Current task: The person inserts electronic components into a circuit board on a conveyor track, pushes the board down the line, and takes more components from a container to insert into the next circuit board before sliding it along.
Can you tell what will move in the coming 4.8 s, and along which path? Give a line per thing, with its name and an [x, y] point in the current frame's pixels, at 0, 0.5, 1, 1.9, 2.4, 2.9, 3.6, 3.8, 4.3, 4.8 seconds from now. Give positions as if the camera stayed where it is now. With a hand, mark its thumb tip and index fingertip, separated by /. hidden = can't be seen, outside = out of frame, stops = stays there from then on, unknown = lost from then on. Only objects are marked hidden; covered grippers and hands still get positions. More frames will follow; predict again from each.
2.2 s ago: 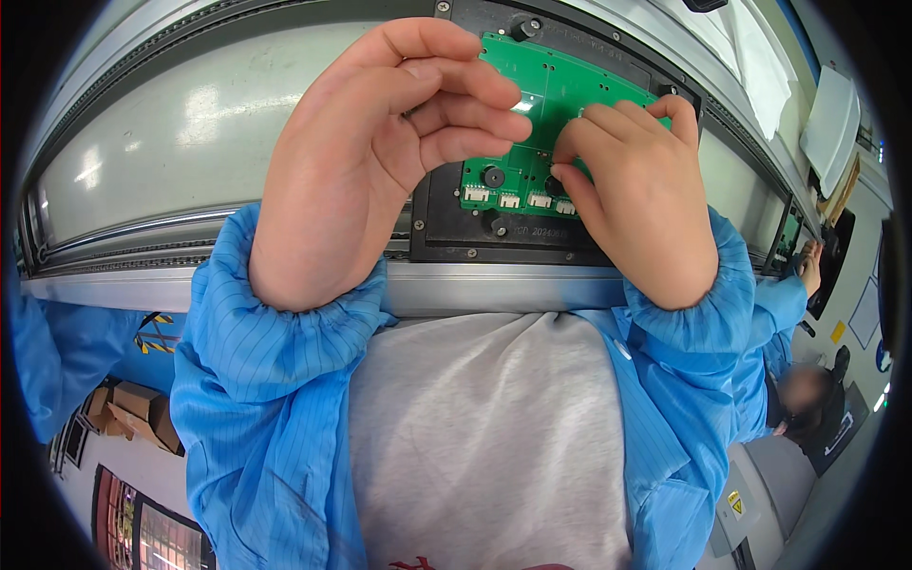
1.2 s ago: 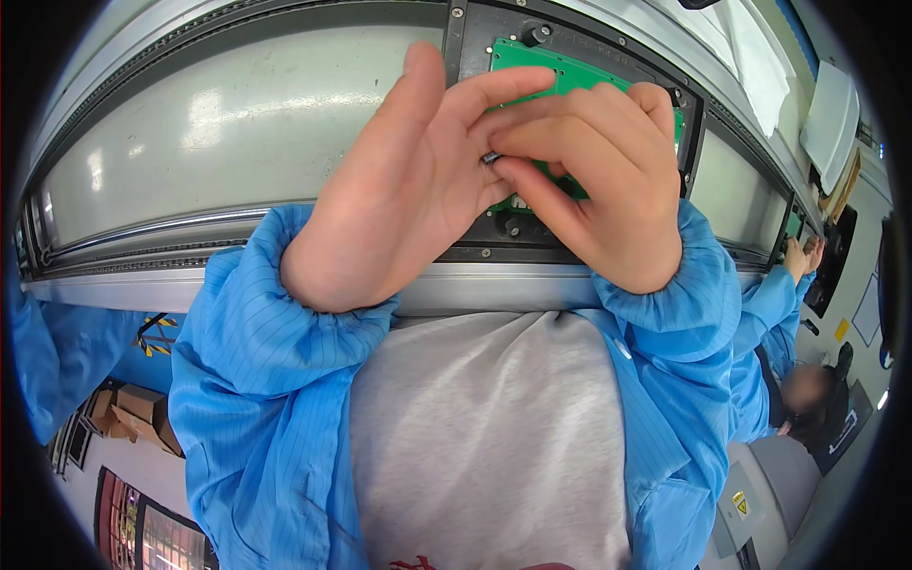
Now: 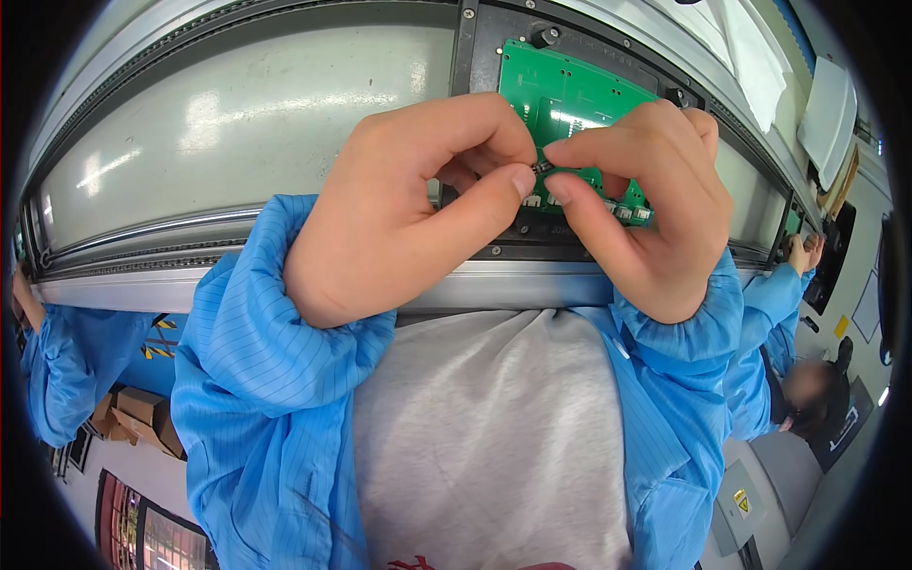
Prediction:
green circuit board in black carrier: [593, 135] [593, 135] [593, 135] [593, 135] [593, 135] [593, 135] [616, 146] [617, 145] [689, 172] [753, 206]
small black capacitor: [542, 167] [527, 158] [518, 155] [529, 156] [533, 158] [536, 161] [552, 163] [552, 163] hidden hidden
left hand: [506, 189]/[524, 177] [469, 126]/[494, 68] [453, 123]/[483, 62] [461, 131]/[488, 66] [461, 140]/[487, 75] [465, 162]/[488, 91] [466, 171]/[488, 104] [453, 177]/[475, 121] [514, 196]/[533, 146] [639, 44]/[648, 29]
right hand: [566, 182]/[563, 168] [559, 163]/[552, 155] [549, 159]/[539, 154] [558, 158]/[553, 152] [561, 160]/[561, 156] [575, 172]/[563, 160] [616, 195]/[599, 159] [632, 185]/[618, 146] [621, 217]/[654, 155] [688, 218]/[732, 191]

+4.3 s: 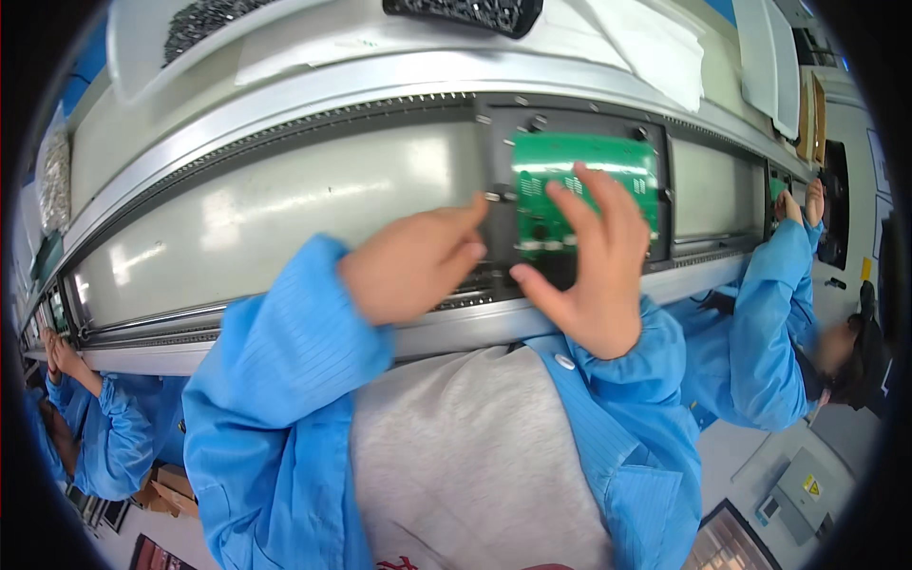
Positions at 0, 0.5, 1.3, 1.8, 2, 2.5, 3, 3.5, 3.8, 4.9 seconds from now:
green circuit board in black carrier: [586, 191] [709, 190] [746, 193] stops
small black capacitor: hidden hidden hidden [406, 176] [404, 189] [407, 206] [408, 204] [421, 212] [488, 4] hidden
small black capacitor: hidden hidden hidden hidden hidden hidden hidden hidden [372, 169] [402, 168]
left hand: [469, 253]/[482, 207] [523, 94]/[532, 75] outside [393, 179]/[405, 192] [390, 187]/[402, 200] [392, 207]/[400, 214] [395, 209]/[402, 219] [404, 204]/[410, 229] [353, 151]/[397, 171] [388, 178]/[410, 180]
right hand: [564, 247]/[569, 185] [658, 226]/[690, 185] [440, 181]/[404, 138] [426, 189]/[408, 162] [424, 196]/[412, 183] [424, 209]/[416, 213] [425, 211]/[415, 217] [420, 207]/[416, 219] [480, 26]/[470, 1] [410, 172]/[400, 173]

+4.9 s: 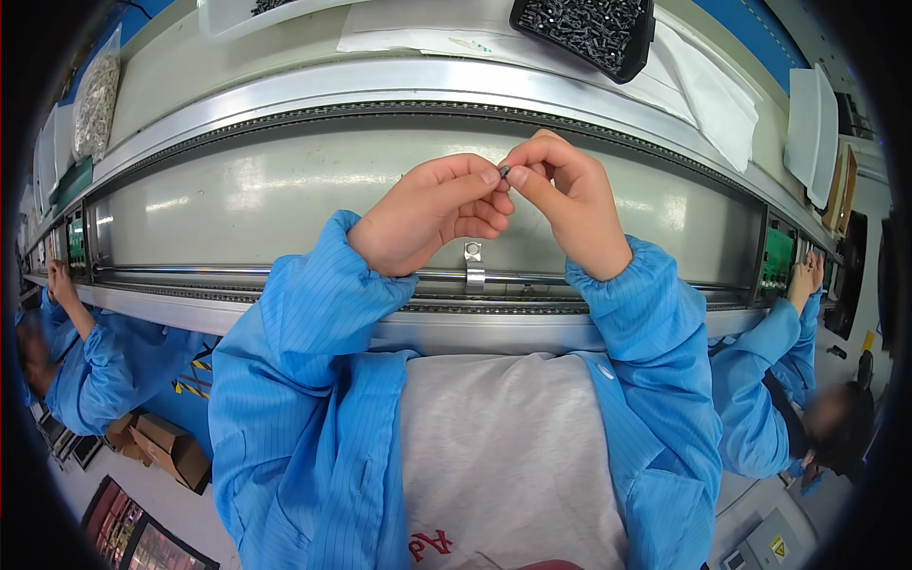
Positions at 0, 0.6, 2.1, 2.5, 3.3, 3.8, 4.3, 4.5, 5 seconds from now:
green circuit board in black carrier: hidden hidden hidden hidden [143, 228] [143, 228] [143, 228] [143, 228] [120, 241]
small black capacitor: hidden hidden [464, 205] [462, 209] [493, 185] [492, 193] [514, 206] [515, 213] hidden
left hand: [490, 177]/[507, 183] [491, 181]/[495, 183] [434, 122]/[512, 150] [430, 123]/[509, 149] [478, 180]/[487, 209] [474, 205]/[481, 208] [490, 212]/[485, 212] [494, 227]/[495, 217] [176, 251]/[153, 253]
right hand: [511, 177]/[502, 175] [518, 189]/[511, 186] [486, 209]/[479, 195] [482, 214]/[473, 202] [515, 185]/[510, 182] [505, 206]/[501, 196] [516, 208]/[499, 205] [517, 215]/[496, 211] [598, 178]/[592, 177]

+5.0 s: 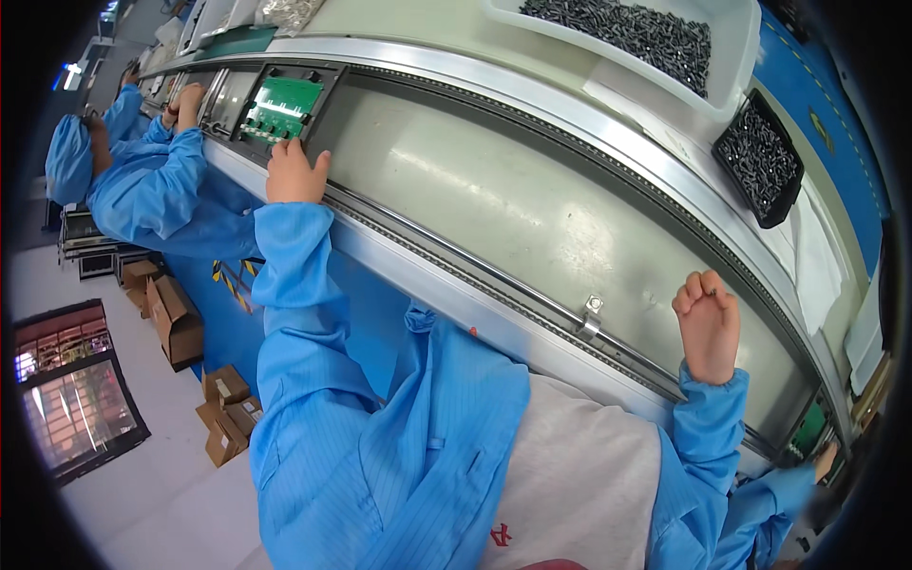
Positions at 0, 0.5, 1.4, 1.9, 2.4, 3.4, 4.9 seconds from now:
green circuit board in black carrier: [282, 108] [463, 172] [610, 258] stops
small black capacitor: hidden hidden [722, 282] [717, 278] [720, 283] [636, 343] [648, 315]
left hand: [320, 155]/[296, 143] [504, 260]/[504, 250] [747, 142]/[748, 133] [770, 119]/[773, 130] [767, 101]/[769, 121] [626, 337]/[631, 341] [593, 366]/[612, 392]
right hand: [715, 290]/[711, 288] [750, 302]/[745, 300] [727, 291]/[725, 278] [721, 286]/[718, 273] [722, 289]/[721, 278] [632, 355]/[640, 344] [660, 325]/[660, 318]

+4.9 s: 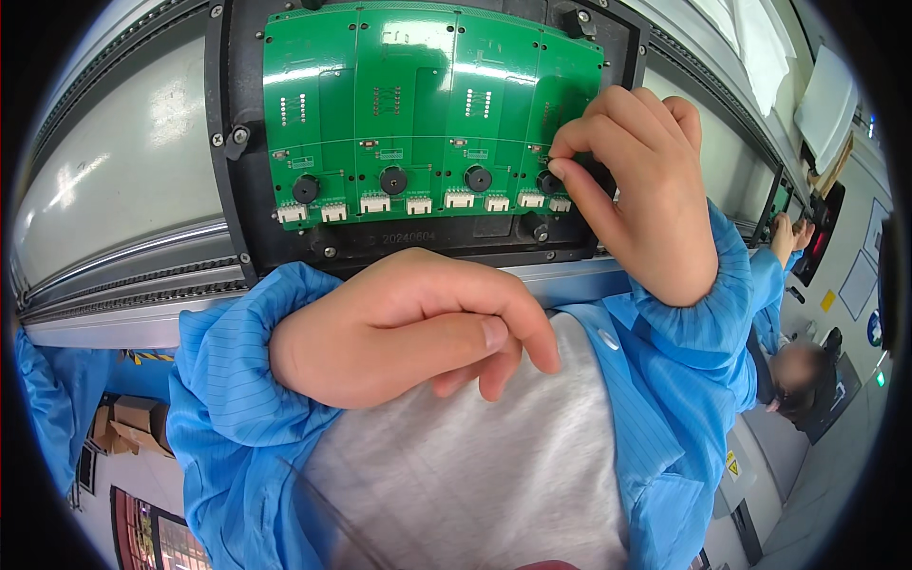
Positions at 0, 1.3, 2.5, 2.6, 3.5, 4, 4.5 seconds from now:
small black capacitor: [550, 160] hidden hidden hidden [618, 159] [618, 159] hidden
small black capacitor: hidden hidden [520, 242] [517, 231] [552, 287] [568, 286] [569, 147]
handful of black capacitors: hidden hidden [478, 250] [475, 242] [479, 269] [501, 264] [502, 259]
left hand: [495, 334]/[549, 365] [480, 331]/[548, 353] [478, 196]/[545, 188] [456, 178]/[534, 173] [520, 291]/[535, 282] [544, 288]/[556, 306] [537, 278]/[555, 301]

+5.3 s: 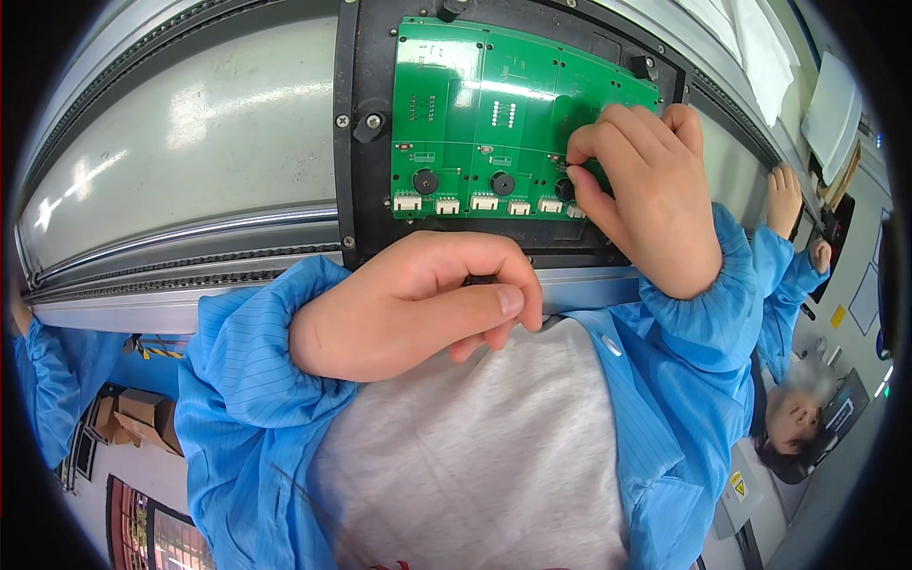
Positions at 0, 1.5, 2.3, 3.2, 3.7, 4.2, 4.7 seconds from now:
small black capacitor: [567, 165] [587, 173] hidden [626, 166] stops
small black capacitor: hidden hidden [468, 244] [539, 260] [547, 245] [557, 234] [550, 274]
handful of black capacitors: [479, 281] hidden [466, 252] hidden hidden hidden [496, 254]
left hand: [512, 301]/[535, 325] [512, 282]/[540, 310] [444, 192]/[539, 182] [533, 256]/[544, 245] [535, 223]/[540, 236] [526, 248]/[546, 249] [530, 282]/[538, 284]
right hand: [588, 168]/[585, 155] [624, 167]/[619, 159] [486, 252]/[494, 233] [535, 270]/[549, 241] [546, 246]/[552, 217] [559, 247]/[565, 212] [562, 278]/[567, 257]

